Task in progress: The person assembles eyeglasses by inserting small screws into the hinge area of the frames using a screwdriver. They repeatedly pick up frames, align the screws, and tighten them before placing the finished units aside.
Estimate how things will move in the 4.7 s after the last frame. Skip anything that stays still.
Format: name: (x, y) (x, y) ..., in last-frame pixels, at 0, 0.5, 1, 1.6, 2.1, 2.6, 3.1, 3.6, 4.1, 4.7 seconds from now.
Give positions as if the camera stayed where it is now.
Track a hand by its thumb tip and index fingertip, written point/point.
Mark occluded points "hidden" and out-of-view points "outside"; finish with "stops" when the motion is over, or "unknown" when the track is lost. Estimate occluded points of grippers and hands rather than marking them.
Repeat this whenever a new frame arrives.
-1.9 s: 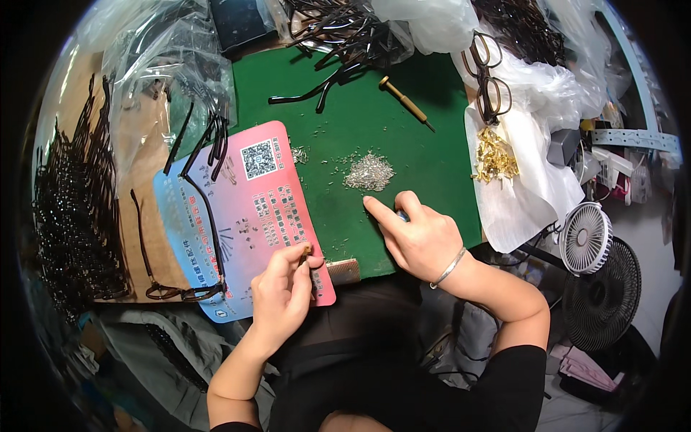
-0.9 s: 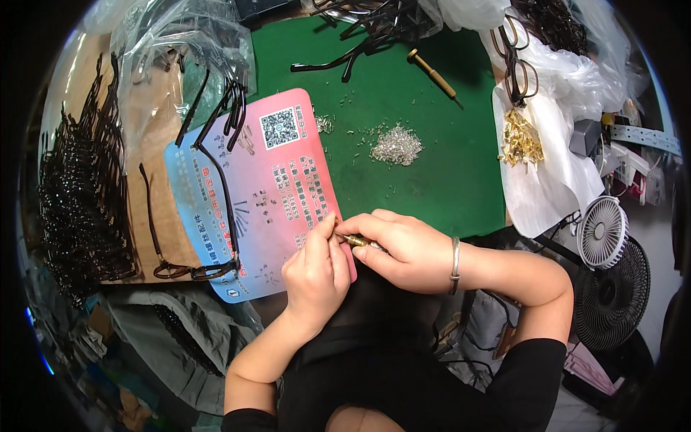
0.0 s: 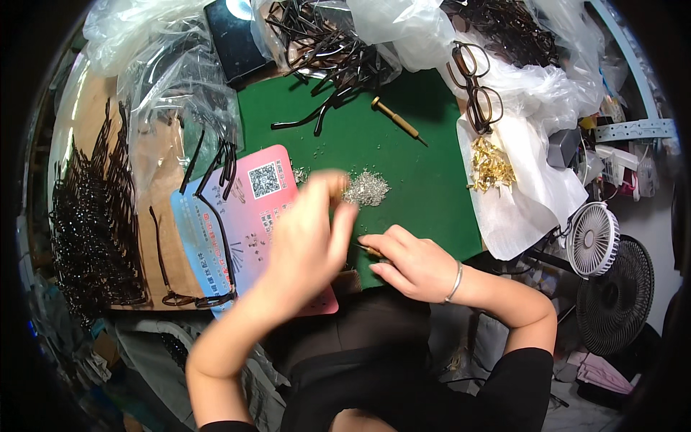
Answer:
electric screwdriver with brass tip: (374, 253) (397, 252) (477, 180) (382, 267) (370, 261) (381, 272) (401, 244) (401, 243) (345, 287) (348, 281)
dark eyeglass temple arm: hidden hidden (293, 289) (327, 303) (325, 311) hidden hidden hidden hidden hidden
dark eyeglass temple arm: (307, 118) (313, 90) (310, 275) (348, 292) (346, 295) (353, 292) (320, 272) (314, 276) (318, 274) (320, 273)
left hand: (345, 206)/(340, 181) (302, 103)/(293, 95) (311, 282)/(319, 264) (342, 298)/(353, 280) (347, 305)/(342, 282) (337, 299)/(347, 276) (317, 279)/(320, 254) (308, 272)/(313, 255) (315, 279)/(314, 255) (316, 279)/(315, 251)
right hand: (376, 270)/(368, 242) (395, 267)/(389, 250) (471, 158)/(479, 155) (351, 278)/(357, 270) (352, 298)/(355, 280) (367, 299)/(368, 257) (389, 254)/(377, 233) (392, 254)/(375, 230) (349, 300)/(332, 277) (340, 292)/(331, 272)

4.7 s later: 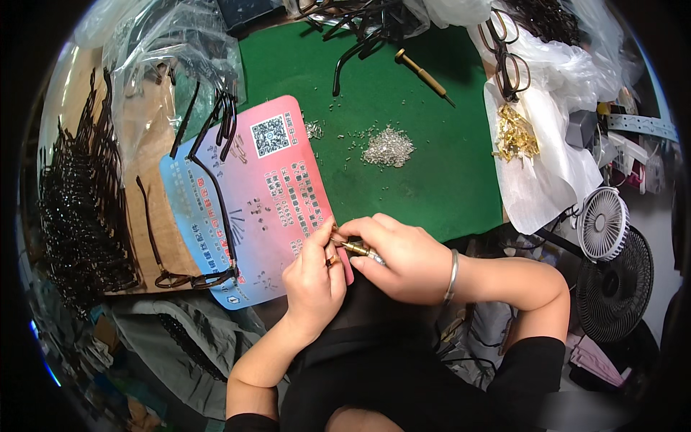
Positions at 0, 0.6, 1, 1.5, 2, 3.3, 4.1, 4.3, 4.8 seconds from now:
electric screwdriver with brass tip: (366, 252) (359, 247) (432, 203) (504, 155) (470, 222) (350, 246) (417, 211) (403, 208) (388, 208)
dark eyeglass temple arm: hidden hidden hidden hidden (262, 283) (269, 250) (297, 271) (294, 266) (283, 261)
dark eyeglass temple arm: (333, 242) (329, 244) (289, 218) (303, 292) (231, 226) (304, 263) (326, 261) stops
dark eyeglass frame front: (505, 53) (505, 53) (505, 53) (504, 48) (385, 189) (324, 280) (339, 286) (338, 284) (333, 286)
left hand: (329, 249)/(329, 218) (329, 248)/(327, 215) (294, 222)/(282, 188) (287, 251)/(305, 206) (285, 228)/(295, 226) (304, 228)/(304, 221) (311, 240)/(321, 220) stops
right hand: (357, 264)/(346, 242) (352, 255)/(339, 238) (392, 247)/(381, 208) (488, 95)/(505, 98) (439, 226)/(444, 216) (356, 259)/(332, 233) (402, 234)/(384, 206) (390, 225)/(372, 200) (388, 221)/(358, 198)

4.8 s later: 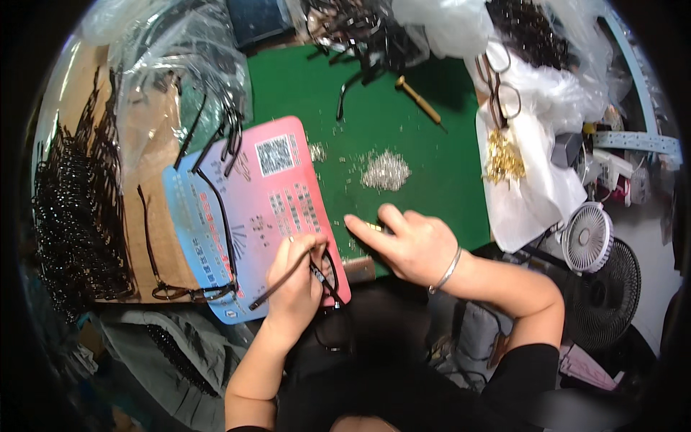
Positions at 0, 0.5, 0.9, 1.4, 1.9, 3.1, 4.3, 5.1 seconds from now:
electric screwdriver with brass tip: (383, 230) (368, 249) (367, 244) (351, 260) (358, 253) (391, 235) (383, 235) (389, 254)
dark eyeglass temple arm: (283, 279) (265, 244) (267, 250) (273, 249) (266, 283) (230, 212) (226, 187) (254, 182)
dark eyeglass temple arm: (323, 281) (312, 279) (312, 278) (317, 277) (308, 276) (326, 361) (303, 365) (299, 342)
dark eyeglass frame front: (333, 302) (334, 304) (331, 304) (330, 303) (332, 299) (294, 235) (305, 234) (315, 231)
left hand: (311, 257)/(322, 239) (308, 247)/(316, 238) (304, 253)/(317, 239) (301, 254)/(315, 238) (295, 253)/(310, 234) (327, 299)/(334, 288) (325, 295)/(323, 293) (323, 292)/(323, 290)
right hand: (382, 242)/(356, 220) (357, 270)/(337, 253) (358, 267)/(331, 247) (355, 263)/(336, 240) (371, 266)/(357, 240) (383, 249)/(363, 231) (375, 249)/(353, 229) (384, 272)/(352, 256)

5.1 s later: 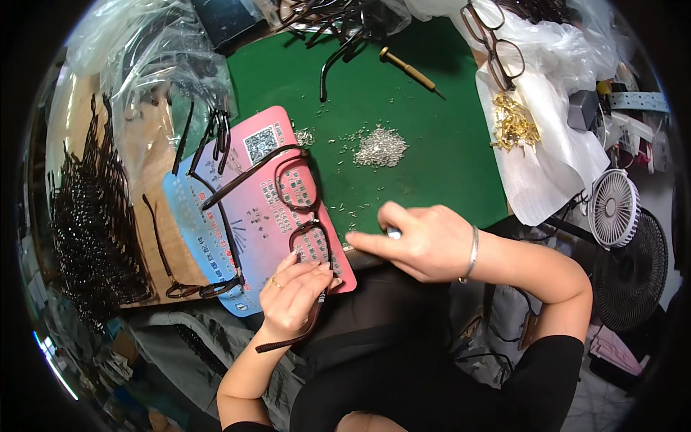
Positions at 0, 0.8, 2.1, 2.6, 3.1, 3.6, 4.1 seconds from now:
electric screwdriver with brass tip: (393, 233) (372, 259) (368, 248) (443, 198) (439, 184) (446, 201) (437, 203)
dark eyeglass temple arm: (248, 173) (244, 165) (241, 157) (226, 161) hidden hidden hidden
dark eyeglass temple arm: (306, 330) (310, 336) (304, 317) (301, 300) (262, 376) (138, 267) (144, 230)
dark eyeglass frame front: (307, 215) (308, 212) (304, 207) (294, 209) (254, 255) (208, 294) (194, 275)
left hand: (329, 277)/(327, 275) (329, 272)/(325, 274) (333, 267)/(324, 270) (335, 261)/(325, 258) (312, 361)/(293, 340) (286, 320)/(268, 307) (234, 237)/(211, 217)
right hand: (391, 253)/(354, 238) (375, 274)/(341, 268) (376, 266)/(353, 250) (405, 117)/(410, 90) (440, 179)/(443, 143) (437, 182)/(432, 171) (418, 213)/(418, 196)

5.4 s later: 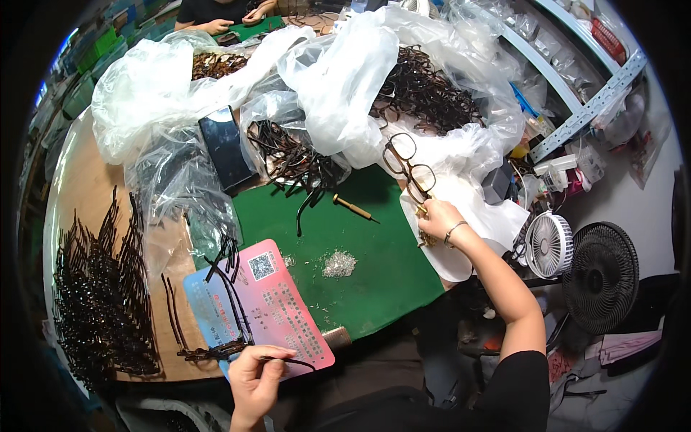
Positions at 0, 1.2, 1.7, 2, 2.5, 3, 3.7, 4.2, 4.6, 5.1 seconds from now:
electric screwdriver with brass tip: (424, 216) (358, 313) (359, 314) (342, 299) (355, 321) (370, 298) (380, 294) (377, 294) (332, 333) (335, 330)
dark eyeglass temple arm: (283, 361) (336, 340) (331, 335) (328, 335) (338, 351) (328, 323) (316, 337) (312, 333) (310, 327) (313, 327)
left hand: (280, 357)/(282, 351) (336, 347)/(340, 329) (333, 341)/(337, 322) (331, 343)/(336, 326) (336, 355)/(341, 336) (327, 328)/(328, 310) (312, 343)/(313, 328) (308, 335)/(308, 321) (312, 331)/(309, 316) (314, 329)/(309, 315)
right hand: (421, 219)/(426, 216) (328, 325)/(333, 320) (328, 320)/(331, 317) (319, 318)/(326, 314) (340, 341)/(336, 318) (364, 318)/(359, 282) (373, 307)/(356, 289) (374, 306)/(353, 289) (337, 341)/(322, 327) (334, 334)/(320, 324)

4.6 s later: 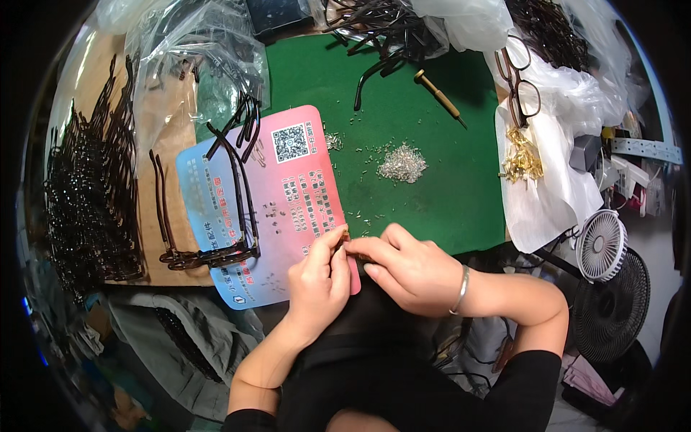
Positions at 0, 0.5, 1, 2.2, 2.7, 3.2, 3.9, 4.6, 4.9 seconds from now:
electric screwdriver with brass tip: (365, 257) (370, 254) (363, 251) (396, 248) (422, 228) (429, 221) (499, 170) (422, 244) (425, 259)
dark eyeglass temple arm: (340, 244) (346, 245) (344, 241) hidden hidden hidden hidden (352, 284) (348, 282)
dark eyeglass temple arm: (368, 73) (368, 73) (368, 73) (368, 73) (368, 73) (356, 63) (327, 269) (380, 267) (376, 271)
left hand: (340, 247)/(341, 227) (343, 245)/(342, 225) (340, 245)/(341, 223) (365, 275)/(371, 269) (346, 76)/(350, 59) (336, 86)/(325, 78) (331, 275)/(333, 278) (376, 279)/(388, 257) (373, 277)/(385, 257)
right hand: (371, 272)/(355, 247) (370, 263)/(354, 242) (363, 261)/(350, 244) (372, 272)/(378, 251) (403, 236)/(406, 220) (410, 228)/(413, 211) (502, 164)/(506, 162) (383, 247)/(386, 236) (382, 258)/(383, 245)

